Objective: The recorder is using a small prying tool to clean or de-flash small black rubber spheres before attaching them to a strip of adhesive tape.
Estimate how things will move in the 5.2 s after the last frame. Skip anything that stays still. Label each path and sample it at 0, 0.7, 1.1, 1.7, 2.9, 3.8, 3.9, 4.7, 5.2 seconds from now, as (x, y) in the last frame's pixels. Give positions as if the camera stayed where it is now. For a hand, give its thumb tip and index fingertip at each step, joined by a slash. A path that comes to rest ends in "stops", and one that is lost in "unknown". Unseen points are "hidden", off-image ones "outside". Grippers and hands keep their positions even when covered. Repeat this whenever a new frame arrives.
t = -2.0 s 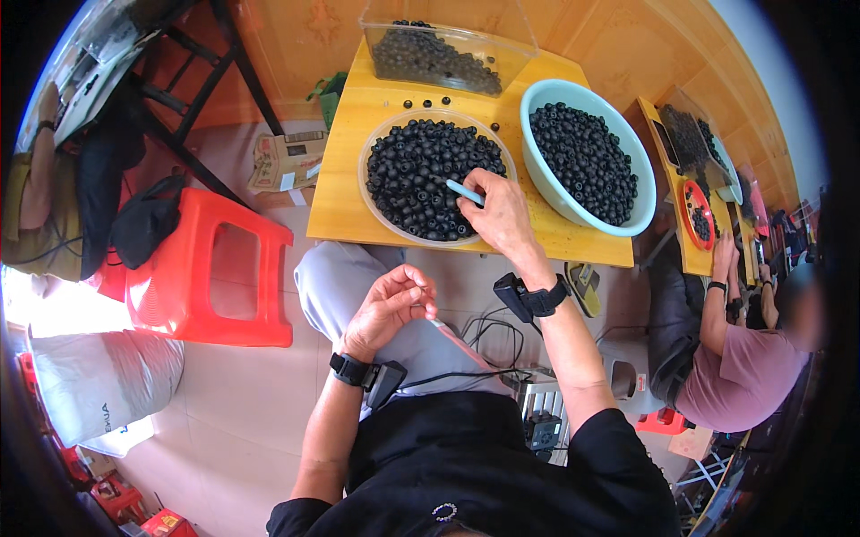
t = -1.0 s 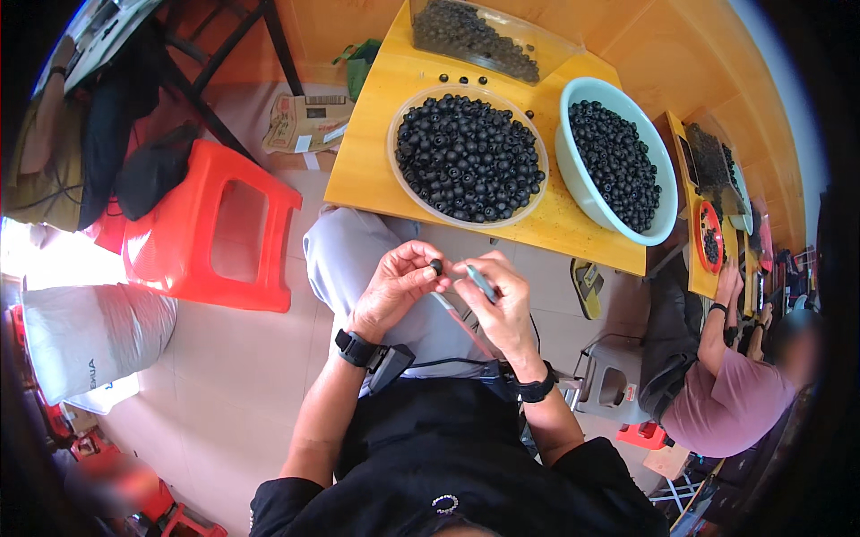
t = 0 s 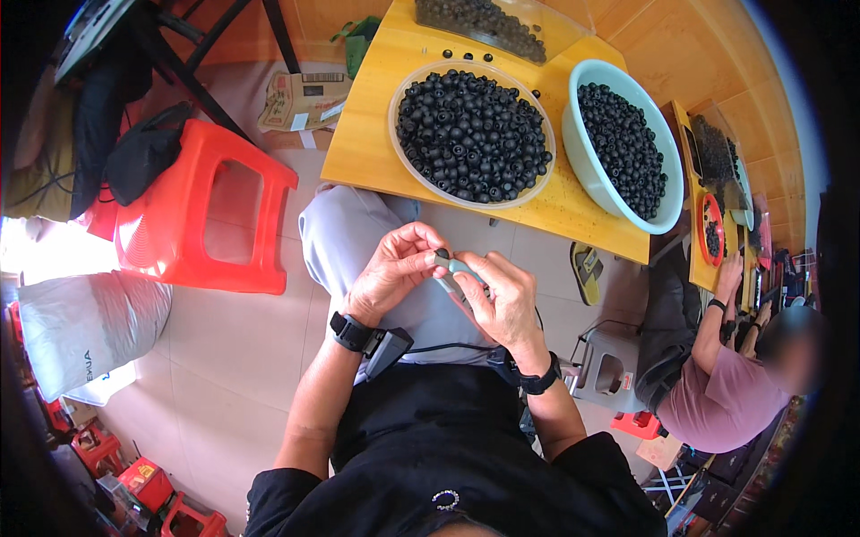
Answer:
light blue craft knife: (465, 271) (470, 269) (510, 261) (474, 263) (631, 171) (480, 163) (492, 160) (479, 266) (476, 271)
right hand: (456, 276)/(460, 260) (462, 272)/(465, 256) (505, 259)/(507, 252) (446, 271)/(451, 253) (610, 168)/(621, 157) (486, 167)/(487, 151) (492, 168)/(494, 149) (461, 269)/(468, 238) (469, 273)/(471, 265)

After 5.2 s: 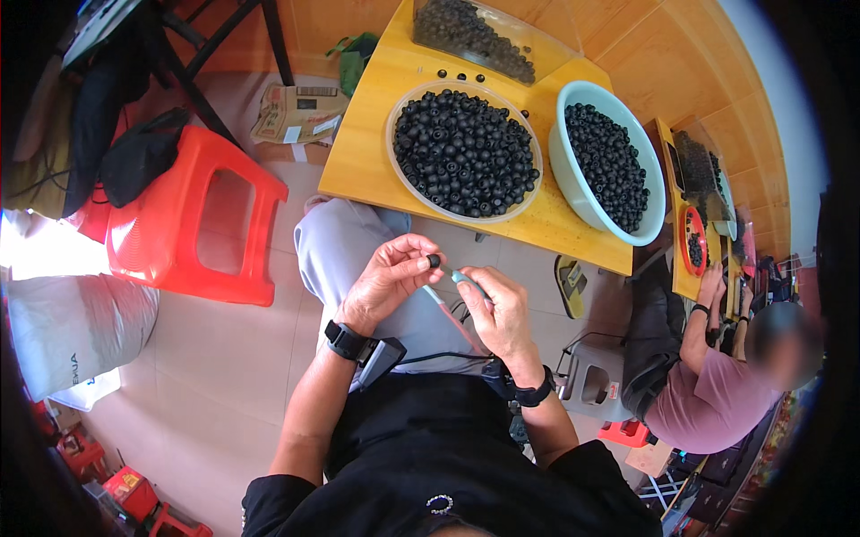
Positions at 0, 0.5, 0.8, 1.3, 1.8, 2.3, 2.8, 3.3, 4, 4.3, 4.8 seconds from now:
light blue craft knife: (468, 282) (457, 279) (455, 278) (455, 278) (456, 280) (486, 275) (462, 277) (459, 275) (520, 248) (640, 141) (526, 174)
small black rubber sphere: (433, 260) (434, 262) (434, 261) (433, 264) (434, 265) (436, 270) (441, 276) (432, 283) hidden hidden hidden
left hand: (424, 259)/(432, 249) (423, 262)/(431, 253) (423, 262)/(429, 252) (424, 266)/(427, 254) (426, 267)/(426, 258) (433, 269)/(427, 260) (434, 276)/(431, 262) (430, 285)/(426, 269) (428, 284)/(434, 259) (433, 279)/(439, 260) (435, 276)/(439, 261)
right hand: (461, 284)/(463, 277) (448, 287)/(454, 274) (447, 285)/(453, 272) (446, 284)/(456, 271) (448, 283)/(456, 270) (480, 276)/(481, 268) (435, 285)/(442, 268) (436, 278)/(434, 281) (500, 253)/(504, 236) (616, 144)/(619, 132) (516, 181)/(519, 165)

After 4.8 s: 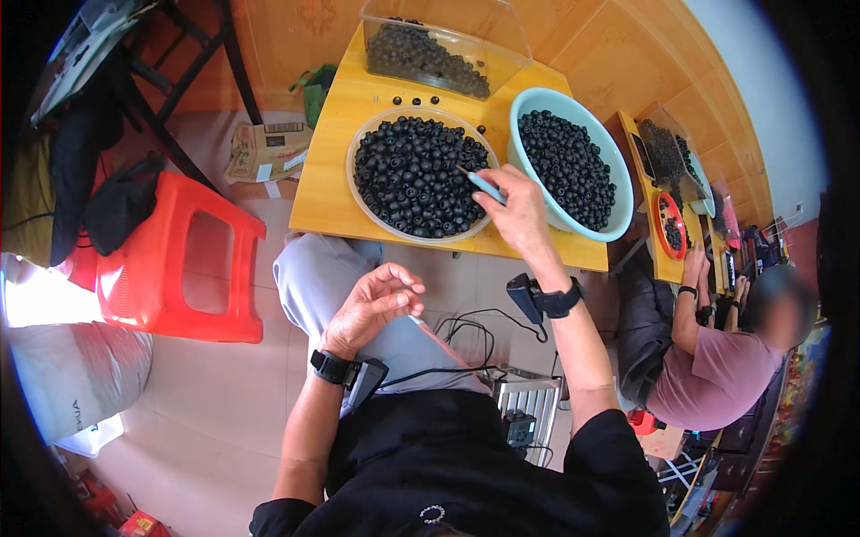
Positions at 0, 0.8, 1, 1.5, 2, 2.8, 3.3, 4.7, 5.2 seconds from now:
light blue craft knife: (486, 188) (446, 279) (429, 288) (437, 305) (435, 305) (432, 304) (483, 286) (438, 307) (437, 308)
small black rubber sphere: hidden (427, 274) (413, 283) (405, 285) (406, 288) stops
right hand: (477, 196)/(479, 180) (428, 278)/(435, 264) (417, 289)/(422, 277) (417, 307)/(425, 284) (427, 308)/(429, 300) (423, 308)/(431, 295) (479, 286)/(481, 281) (423, 315)/(433, 306) (422, 313)/(432, 308)

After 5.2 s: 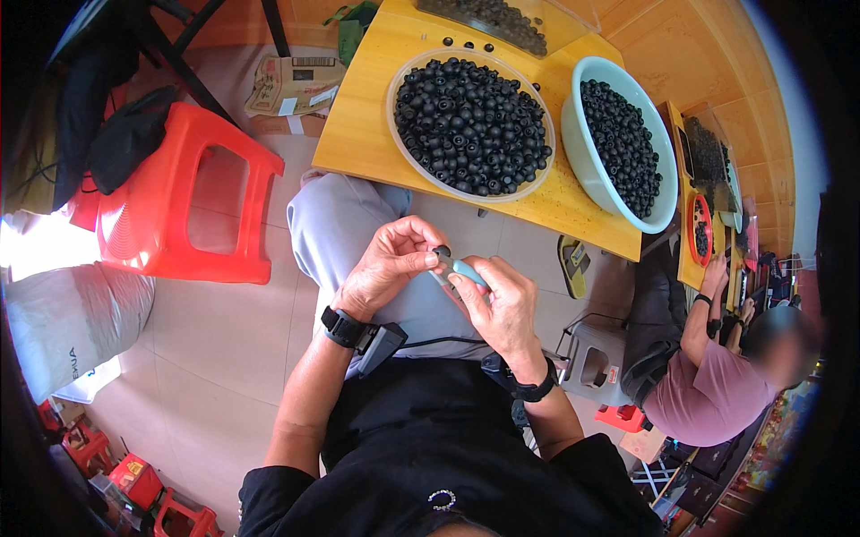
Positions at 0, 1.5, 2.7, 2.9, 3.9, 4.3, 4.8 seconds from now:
light blue craft knife: (469, 273) (465, 273) (465, 268) (463, 273) (515, 119) (499, 120) (522, 237)
left hand: (437, 258)/(433, 245) (430, 251)/(435, 249) (436, 268)/(435, 249) (435, 269)/(436, 251) (436, 259)/(442, 252) (432, 253)/(439, 249) (465, 248)/(467, 226)
right hand: (452, 277)/(464, 272) (451, 280)/(466, 265) (438, 269)/(442, 261) (438, 281)/(442, 265) (509, 127)/(513, 115) (502, 126)/(504, 117) (483, 249)/(488, 229)

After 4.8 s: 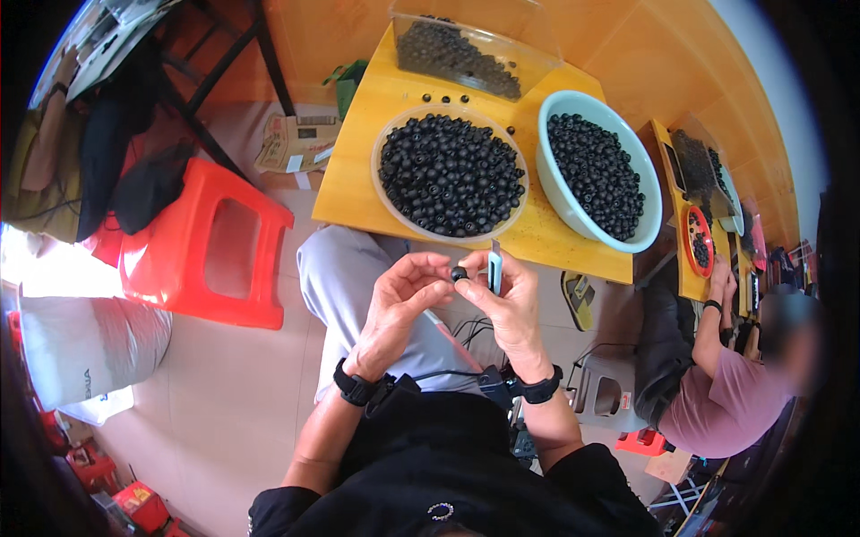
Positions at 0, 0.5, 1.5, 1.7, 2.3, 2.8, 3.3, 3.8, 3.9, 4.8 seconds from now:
light blue craft knife: (494, 270) (465, 304) (463, 304) (473, 294) (465, 314) (465, 308) (464, 310) (478, 295) (491, 294) (481, 299)
small black rubber sphere: (458, 274) (435, 280) (438, 289) (441, 298) (439, 294) (436, 294) (438, 293) (438, 306) (438, 304) (448, 314)
left hand: (444, 285)/(446, 265) (422, 282)/(432, 271) (428, 290)/(432, 279) (431, 297)/(436, 286) (425, 295)/(430, 283) (426, 297)/(428, 283) (427, 297)/(429, 285) (426, 302)/(430, 292) (426, 304)/(430, 294) (439, 313)/(439, 305)
right hand: (459, 284)/(463, 265) (442, 300)/(449, 279) (456, 309)/(459, 295) (475, 296)/(477, 286) (457, 320)/(465, 303) (457, 315)/(462, 300) (456, 317)/(463, 301) (473, 301)/(477, 291) (485, 297)/(487, 288) (460, 305)/(453, 304)

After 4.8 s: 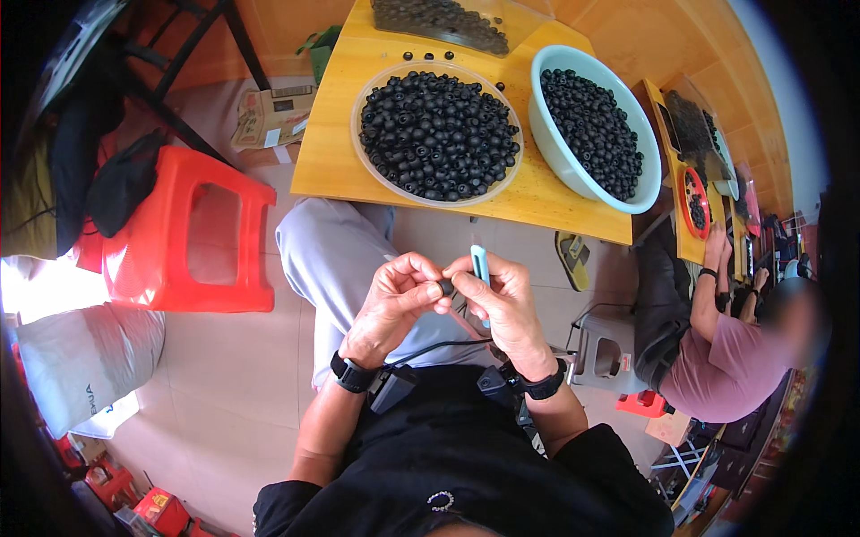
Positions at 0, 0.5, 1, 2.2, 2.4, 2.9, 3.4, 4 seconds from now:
light blue craft knife: (480, 268) (468, 291) (463, 285) (458, 290) (481, 271) (577, 138) (427, 129) (424, 133)
small black rubber sphere: (445, 286) (436, 273) (433, 270) (434, 292) hidden hidden hidden hidden
left hand: (435, 286)/(434, 277) (428, 278)/(428, 264) (425, 276)/(423, 265) (426, 291)/(425, 271) (431, 280)/(437, 264) (429, 267)/(437, 263) stops
right hand: (457, 276)/(449, 274) (455, 297)/(462, 285) (450, 290)/(457, 282) (434, 300)/(434, 280) (463, 275)/(463, 259) (555, 138)/(557, 123) (437, 134)/(424, 124) (436, 135)/(427, 126)

